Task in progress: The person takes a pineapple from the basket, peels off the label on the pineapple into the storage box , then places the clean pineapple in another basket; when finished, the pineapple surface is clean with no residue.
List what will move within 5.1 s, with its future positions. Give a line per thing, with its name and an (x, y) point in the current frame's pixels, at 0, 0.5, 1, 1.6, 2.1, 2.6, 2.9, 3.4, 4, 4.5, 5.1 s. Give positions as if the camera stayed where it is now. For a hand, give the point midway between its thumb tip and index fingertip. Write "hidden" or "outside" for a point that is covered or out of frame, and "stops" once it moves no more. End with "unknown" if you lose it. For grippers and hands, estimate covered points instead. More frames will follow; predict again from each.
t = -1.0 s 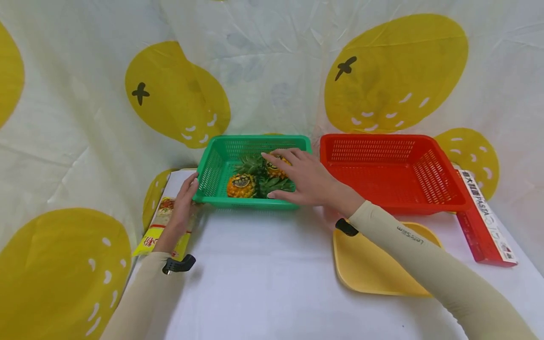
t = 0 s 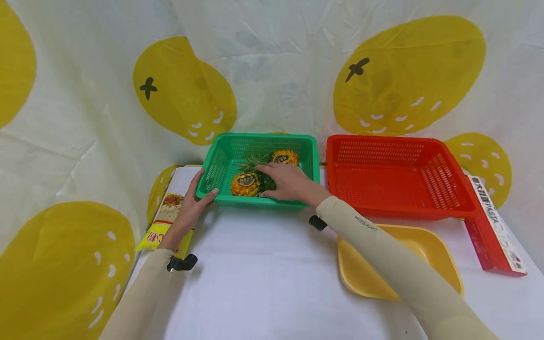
black and gold label sticker: (246, 179) (245, 180) (247, 181) (247, 182) (248, 180) (244, 179) (245, 180) (244, 173) (247, 170) (248, 169) (249, 176)

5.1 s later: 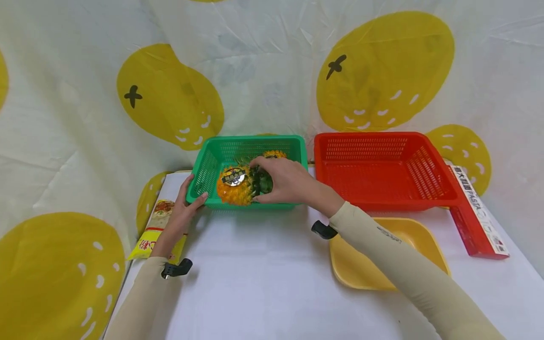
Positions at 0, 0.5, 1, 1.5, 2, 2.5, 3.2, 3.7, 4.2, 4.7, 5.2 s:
small pineapple: (241, 185) (244, 200) (246, 218) (247, 232) (249, 242) (252, 247) (256, 247) stops
black and gold label sticker: (234, 177) (235, 192) (238, 211) (239, 225) (241, 236) (244, 240) (249, 239) stops
left hand: (203, 183) (202, 183) (201, 183) (202, 183) (202, 183) (201, 183) (201, 184) (203, 184) (201, 187) (195, 199) (190, 207)
right hand: (257, 184) (260, 199) (262, 217) (262, 231) (263, 243) (265, 247) (269, 248) stops

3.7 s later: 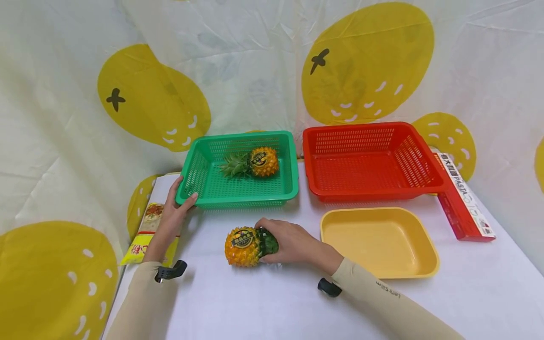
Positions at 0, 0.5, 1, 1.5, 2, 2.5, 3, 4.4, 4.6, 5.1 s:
left hand: (192, 184) (191, 187) (184, 199) (179, 208) (200, 220) (230, 231) (243, 238) (251, 243) stops
right hand: (263, 246) (262, 246) (262, 245) (262, 245) (262, 245) (262, 245) (262, 245) (262, 246) (261, 243) (253, 234)

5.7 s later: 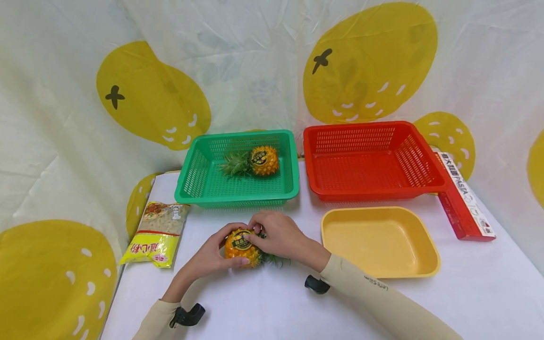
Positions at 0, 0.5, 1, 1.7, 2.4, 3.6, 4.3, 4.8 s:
black and gold label sticker: (241, 242) (242, 242) (242, 242) (244, 245) (269, 233) (311, 212) (337, 225) (339, 236)
right hand: (253, 236) (252, 236) (254, 238) (256, 243) (280, 231) (323, 210) (349, 223) (354, 233)

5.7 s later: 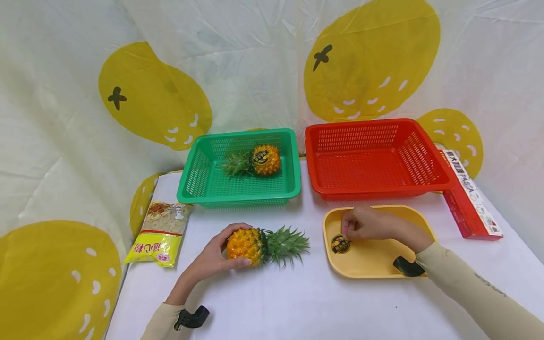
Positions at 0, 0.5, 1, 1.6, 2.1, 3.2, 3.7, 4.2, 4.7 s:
left hand: (254, 245) (254, 245) (254, 245) (254, 245) (254, 245) (254, 245) (255, 246) (255, 246) (232, 228)
right hand: (353, 238) (353, 239) (351, 233) (323, 226) (287, 228) (267, 247) stops

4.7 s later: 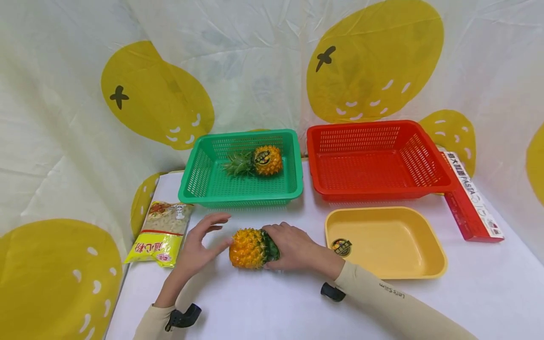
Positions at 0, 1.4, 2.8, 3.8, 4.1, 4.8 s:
small pineapple: (253, 248) (253, 250) (252, 250) (251, 254) (255, 241) (274, 203)
left hand: (234, 228) (194, 183) stops
right hand: (268, 250) (268, 251) (267, 252) (267, 254) (271, 242) (291, 205)

